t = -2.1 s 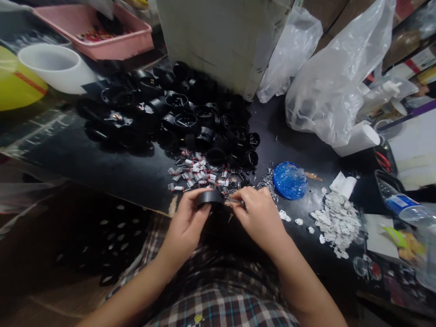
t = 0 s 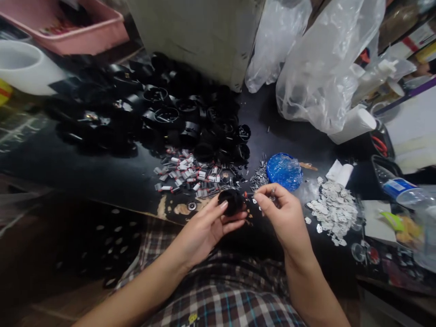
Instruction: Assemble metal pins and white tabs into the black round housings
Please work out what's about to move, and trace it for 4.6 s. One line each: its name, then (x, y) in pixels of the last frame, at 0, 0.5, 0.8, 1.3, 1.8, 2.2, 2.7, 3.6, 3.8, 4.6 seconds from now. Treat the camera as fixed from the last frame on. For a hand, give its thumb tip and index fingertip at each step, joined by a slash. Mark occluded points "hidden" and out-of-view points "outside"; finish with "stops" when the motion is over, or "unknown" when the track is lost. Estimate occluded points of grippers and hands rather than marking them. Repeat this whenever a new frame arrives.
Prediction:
black round housing: (230, 202) (228, 208) (225, 220) (209, 209) (209, 196) (210, 196) (215, 198) (218, 212) (215, 215) (213, 213)
small metal hand tool: (271, 198) (259, 207) (251, 216) (245, 191) (236, 199) (240, 202) (242, 204) (246, 214) (246, 217) (239, 221)
left hand: (230, 201)/(236, 195) (226, 208)/(229, 197) (225, 217)/(230, 208) (209, 205)/(215, 201) (208, 197)/(209, 189) (212, 194)/(213, 186) (217, 196)/(219, 191) (215, 207)/(220, 199) stops
right hand: (255, 194)/(256, 198) (246, 204)/(245, 205) (239, 218)/(233, 217) (242, 188)/(238, 190) (230, 199)/(233, 199) (233, 200)/(232, 198) (234, 202)/(232, 197) (228, 210)/(229, 210) (224, 217)/(227, 218) (229, 219)/(224, 211)

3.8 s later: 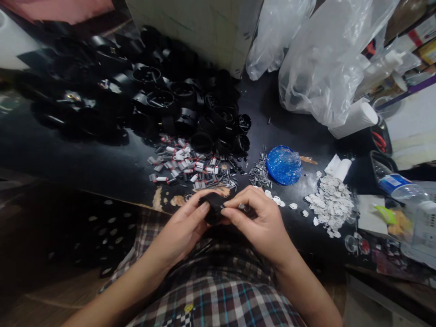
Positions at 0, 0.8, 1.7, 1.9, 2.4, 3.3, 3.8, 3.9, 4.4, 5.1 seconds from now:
black round housing: (213, 207) (211, 205) (192, 200) (191, 198) (202, 196) (220, 200) (216, 181) (217, 182) (218, 189) (217, 190)
small metal hand tool: (245, 210) (237, 213) (222, 205) (222, 190) (234, 199) (231, 209) (268, 192) (267, 192) (261, 197) (269, 198)
left hand: (211, 201)/(218, 194) (211, 198)/(216, 192) (191, 203)/(192, 191) (192, 195)/(196, 190) (205, 193)/(208, 187) (223, 211)/(222, 197) (213, 186)/(216, 177) (215, 187)/(218, 178) (215, 192)/(219, 184) (213, 194)/(219, 186)
right hand: (223, 209)/(226, 211) (227, 212)/(222, 204) (222, 212)/(217, 215) (226, 188)/(225, 189) (224, 199)/(223, 201) (228, 203)/(225, 208) (264, 190)/(261, 191) (265, 191)/(262, 191) (256, 197)/(253, 193) (262, 193)/(259, 198)

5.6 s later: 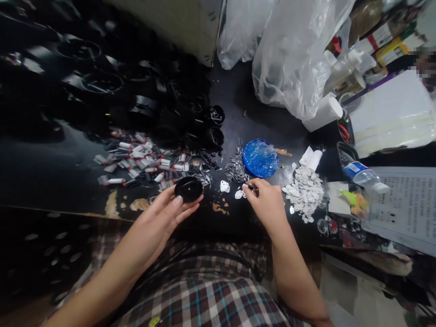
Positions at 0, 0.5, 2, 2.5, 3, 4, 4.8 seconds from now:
black round housing: (188, 190) (188, 190) (193, 201) hidden hidden hidden hidden
small metal hand tool: (252, 189) (216, 202) (209, 219) (226, 220) (243, 188) (240, 199) (242, 183)
small white tab: (240, 193) hidden (197, 204) hidden hidden hidden hidden
left hand: (183, 194)/(190, 184) (182, 196)/(191, 190) (194, 203)/(191, 199) unknown
right hand: (245, 187)/(245, 187) (204, 202)/(203, 203) (196, 214)/(196, 217) (215, 210)/(207, 209) (242, 186)/(241, 190) (233, 193)/(232, 195) (240, 181)/(240, 184)

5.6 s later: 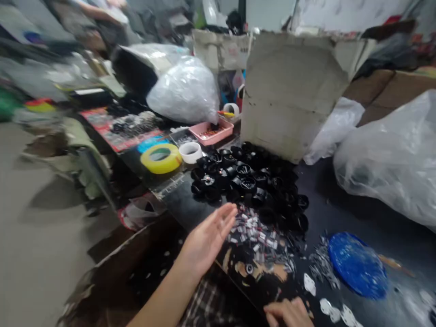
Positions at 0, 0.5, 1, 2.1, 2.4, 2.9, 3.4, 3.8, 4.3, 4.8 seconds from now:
black round housing: hidden hidden hidden hidden (273, 236) (255, 267) (257, 252) (266, 257) (257, 259) (261, 252)
small metal hand tool: hidden hidden (276, 320) (279, 319) (298, 315) (285, 282) (284, 242) (290, 270) (292, 267) (280, 258)
left hand: (218, 210)/(228, 205) (177, 103)/(186, 110) (220, 170)/(219, 165) (284, 230)/(287, 214) (273, 232)/(274, 220) (255, 264)/(254, 257) (259, 250)/(257, 240) (265, 256)/(268, 248) (255, 254)/(259, 249) (259, 250)/(262, 249)

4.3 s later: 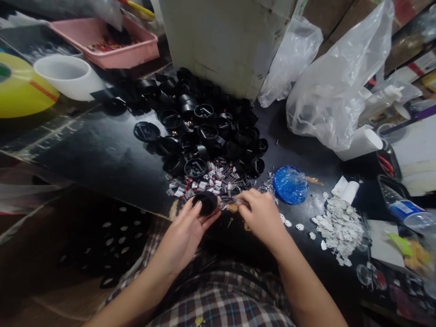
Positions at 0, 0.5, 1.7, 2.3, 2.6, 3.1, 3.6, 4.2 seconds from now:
black round housing: (205, 203) (209, 197) (225, 205) (241, 212) (239, 209) (240, 208) (248, 211) (245, 217)
small metal hand tool: (242, 203) (231, 198) (254, 209) (288, 216) (295, 199) (295, 196) (285, 211) (275, 222)
left hand: (203, 199)/(207, 195) (207, 195)/(210, 194) (223, 201)/(226, 197) (241, 210)/(241, 202) (241, 207)/(238, 202) (240, 206)/(237, 200) (248, 209)/(251, 204) (243, 215)/(247, 207)
right hand: (238, 199)/(234, 198) (234, 199)/(236, 199) (251, 207)/(244, 203) (277, 207)/(277, 209) (290, 194)/(290, 195) (290, 192)/(290, 194) (271, 205)/(271, 209) (263, 216)/(261, 216)

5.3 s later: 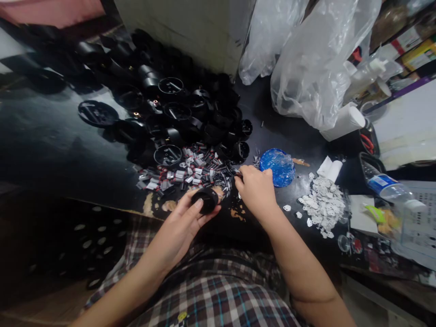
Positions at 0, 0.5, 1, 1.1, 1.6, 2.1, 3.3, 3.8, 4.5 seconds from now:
black round housing: (204, 201) (208, 197) (214, 207) (214, 207) (213, 214) (212, 215) (191, 200) (194, 202) (216, 199)
small metal hand tool: (238, 174) (236, 203) (244, 209) (244, 209) (244, 214) (243, 220) (233, 205) (220, 200) (235, 205)
left hand: (204, 198)/(208, 191) (207, 194)/(209, 191) (211, 200)/(216, 193) (211, 202)/(216, 194) (213, 206)/(220, 200) (213, 209)/(217, 202) (192, 204)/(192, 194) (196, 198)/(199, 190) (214, 205)/(213, 193)
right hand: (238, 175)/(239, 177) (227, 200)/(224, 197) (228, 203)/(227, 204) (227, 206)/(227, 207) (225, 214)/(228, 215) (225, 217)/(225, 217) (229, 210)/(225, 211) (218, 200)/(217, 200) (226, 203)/(226, 206)

